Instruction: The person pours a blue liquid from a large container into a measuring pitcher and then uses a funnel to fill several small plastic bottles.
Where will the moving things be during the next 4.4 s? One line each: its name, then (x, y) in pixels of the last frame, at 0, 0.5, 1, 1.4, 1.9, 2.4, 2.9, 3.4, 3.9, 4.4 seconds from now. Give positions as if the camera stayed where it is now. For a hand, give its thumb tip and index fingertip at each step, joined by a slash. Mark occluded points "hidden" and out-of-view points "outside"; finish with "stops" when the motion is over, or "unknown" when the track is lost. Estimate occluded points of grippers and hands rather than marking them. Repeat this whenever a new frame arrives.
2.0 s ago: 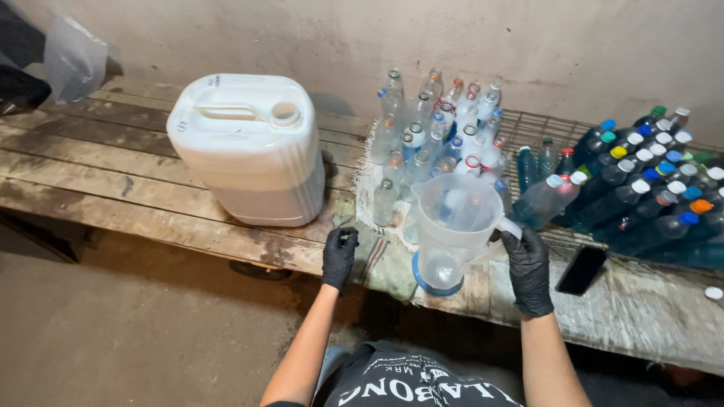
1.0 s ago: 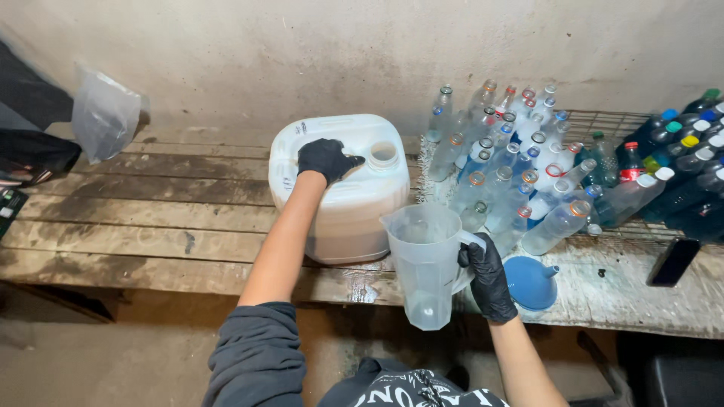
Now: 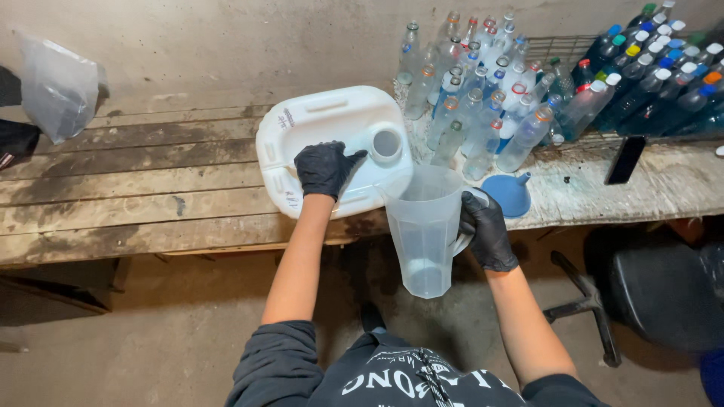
large white jerrycan: (335, 154) (348, 198) (353, 213) (357, 226) (356, 230) (356, 228) (356, 233) (357, 232) (355, 218) (358, 206)
clear measuring pitcher: (425, 231) (437, 288) (439, 317) (422, 332) (420, 329) (416, 323) (414, 324) (412, 324) (414, 328) (422, 308)
left hand: (366, 156)/(342, 153) (371, 220)/(362, 219) (378, 269)/(372, 263) (385, 299)/(377, 299) (385, 302)/(378, 303) (384, 301)/(378, 302) (383, 301)/(378, 301) (385, 297)/(382, 297) (381, 281)/(375, 283) (379, 252)/(373, 249)
right hand: (460, 192)/(459, 194) (448, 222)/(457, 237) (453, 258)/(457, 276) (448, 292)/(449, 304) (451, 294)/(449, 304) (452, 293)/(448, 306) (451, 296)/(446, 313) (451, 303)/(447, 324) (459, 307)/(452, 330) (471, 293)/(463, 317)

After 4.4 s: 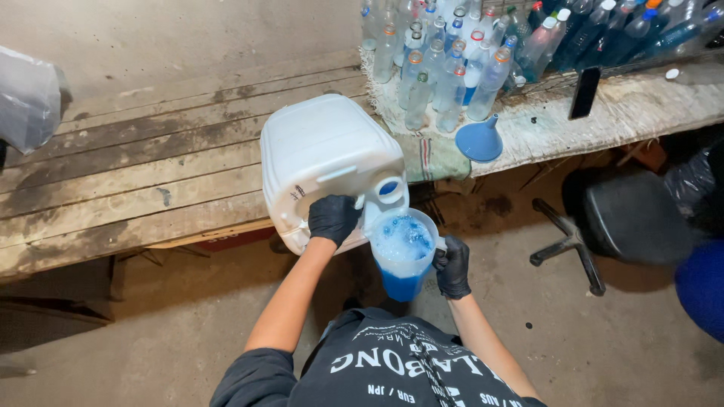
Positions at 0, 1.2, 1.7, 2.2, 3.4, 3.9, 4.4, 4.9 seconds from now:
large white jerrycan: (333, 170) (306, 95) (300, 87) (288, 87) stops
clear measuring pitcher: (404, 252) (370, 157) (374, 140) (434, 127) (554, 117) (556, 89) (561, 81) (562, 87)
left hand: (359, 209)/(352, 207) (324, 81)/(311, 58) (316, 62)/(302, 46) (379, 81)/(389, 68) (537, 108)/(528, 92) (547, 79)/(536, 70) (552, 71)/(527, 72) (544, 82)/(526, 72)
right hand: (445, 231)/(441, 254) (446, 160)/(431, 175) (451, 152)/(436, 160) (501, 142)/(490, 161) (565, 156)/(558, 155) (580, 122)/(568, 125) (569, 115)/(554, 125) (560, 126)/(557, 119)

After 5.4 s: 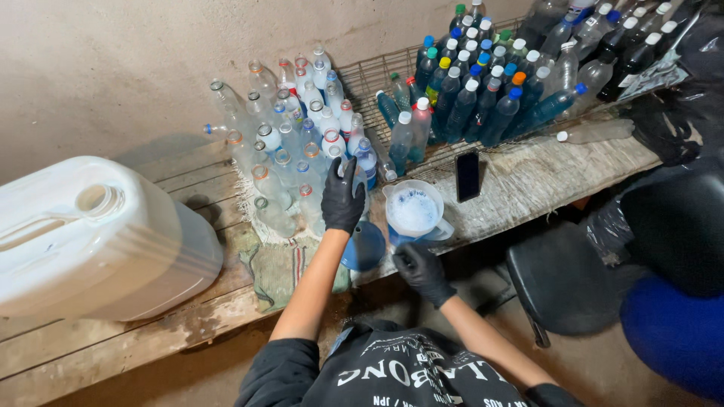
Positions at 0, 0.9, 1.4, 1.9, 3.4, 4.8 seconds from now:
clear measuring pitcher: (414, 213) (414, 213) (414, 213) (414, 213) (408, 214) (440, 206)
blue funnel: (363, 245) (354, 257) (374, 215) (374, 182) (345, 198) (350, 184)
clear bottle with orange neck ring: (356, 190) (358, 207) (342, 222) (357, 233) (345, 240) (342, 229)
left hand: (358, 184)/(351, 157) (355, 195)/(347, 188) (355, 214)/(350, 203) (356, 224)/(352, 198) (338, 231)/(316, 204) (345, 218)/(322, 198)
right hand: (397, 251)/(400, 252) (363, 253)/(356, 243) (412, 206)/(407, 201) (364, 208)/(374, 211) (446, 215)/(451, 211) (494, 192)/(491, 215)

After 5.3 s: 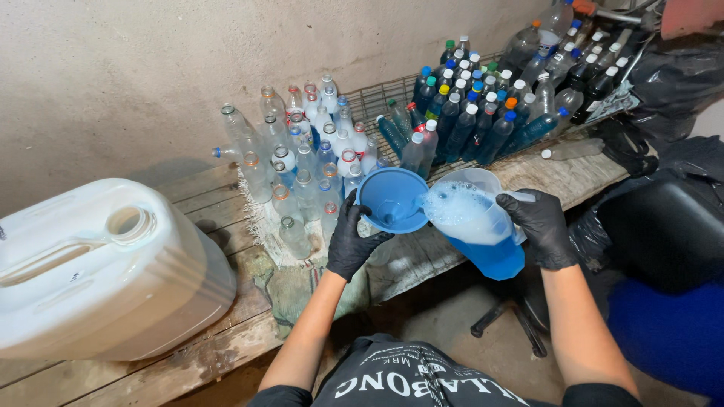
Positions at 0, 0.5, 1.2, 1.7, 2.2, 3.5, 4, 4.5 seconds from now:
clear measuring pitcher: (475, 222) (478, 222) (478, 225) (482, 224) (477, 220) (477, 224) (470, 221) (461, 212)
right hand: (492, 193)/(500, 201) (489, 190)/(498, 200) (485, 191)/(497, 203) (487, 192)/(501, 202) (479, 188)/(496, 194) (470, 191)/(488, 197) (484, 188)/(496, 202) (495, 190)/(494, 209)

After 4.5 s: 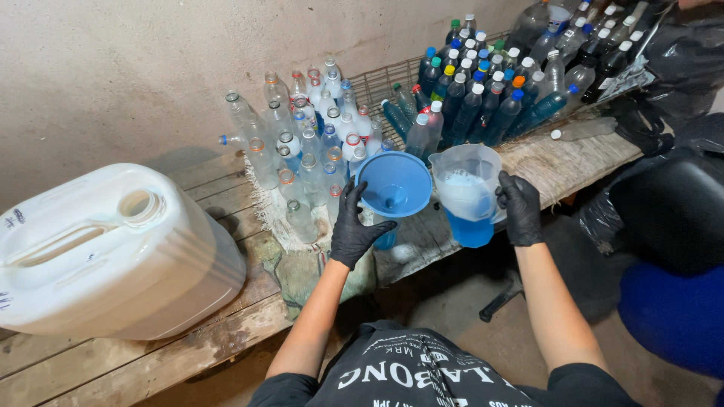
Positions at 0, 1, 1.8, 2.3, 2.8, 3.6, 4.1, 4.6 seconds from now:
clear measuring pitcher: (467, 193) (445, 214) (446, 224) stops
blue funnel: (393, 184) (395, 189) (456, 177) (449, 202) stops
clear bottle with orange neck ring: (384, 234) (385, 230) (385, 217) (394, 200) (406, 171) (412, 167) (424, 160) (415, 170)
left hand: (399, 221)/(368, 183) (404, 215)/(381, 183) (401, 219)/(393, 197) (401, 207)/(393, 187) (403, 179)/(393, 162) (405, 179)/(387, 155) (397, 182)/(372, 163) (345, 213)/(331, 199)
right hand: (501, 170)/(500, 189) (463, 225)/(465, 221) (467, 210)/(472, 199) (460, 231)/(465, 217) (477, 203)/(471, 193) (445, 171)/(441, 164) (458, 187)/(452, 177) (487, 225)/(458, 188)

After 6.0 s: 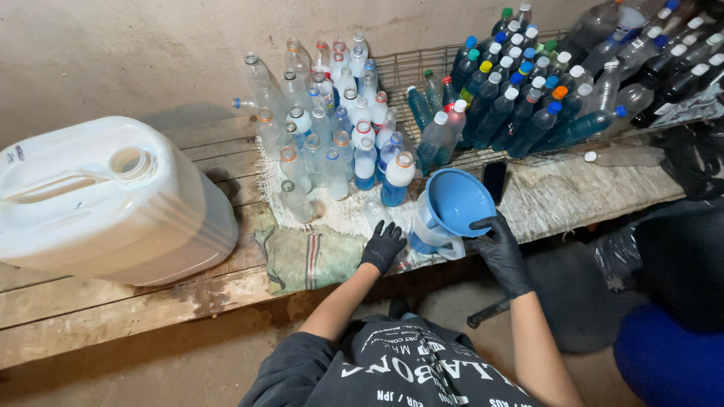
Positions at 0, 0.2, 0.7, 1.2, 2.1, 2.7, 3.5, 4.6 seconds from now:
clear measuring pitcher: (437, 226) (437, 226) (437, 226) (437, 226) (437, 226) (435, 218) (431, 213) (444, 211)
blue funnel: (460, 203) (465, 201) (421, 191) (396, 200) (400, 199) (407, 195) (409, 201) (387, 203)
clear bottle with red neck ring: (377, 218) (376, 218) (379, 222) (375, 234) (373, 233) (394, 239) (408, 246) (396, 252)
left hand: (393, 248)/(407, 241) (389, 248)/(400, 242) (391, 224)/(377, 201) (393, 232)/(380, 202) (395, 233)/(373, 205) (422, 228)/(390, 221) (428, 226)/(402, 234) (405, 227)/(379, 235)
right hand: (467, 237)/(471, 227) (470, 233)/(476, 226) (430, 223)/(441, 213) (407, 230)/(414, 201) (453, 232)/(477, 214) (440, 244)/(445, 246) (444, 234)/(446, 229) (462, 211)/(464, 221)

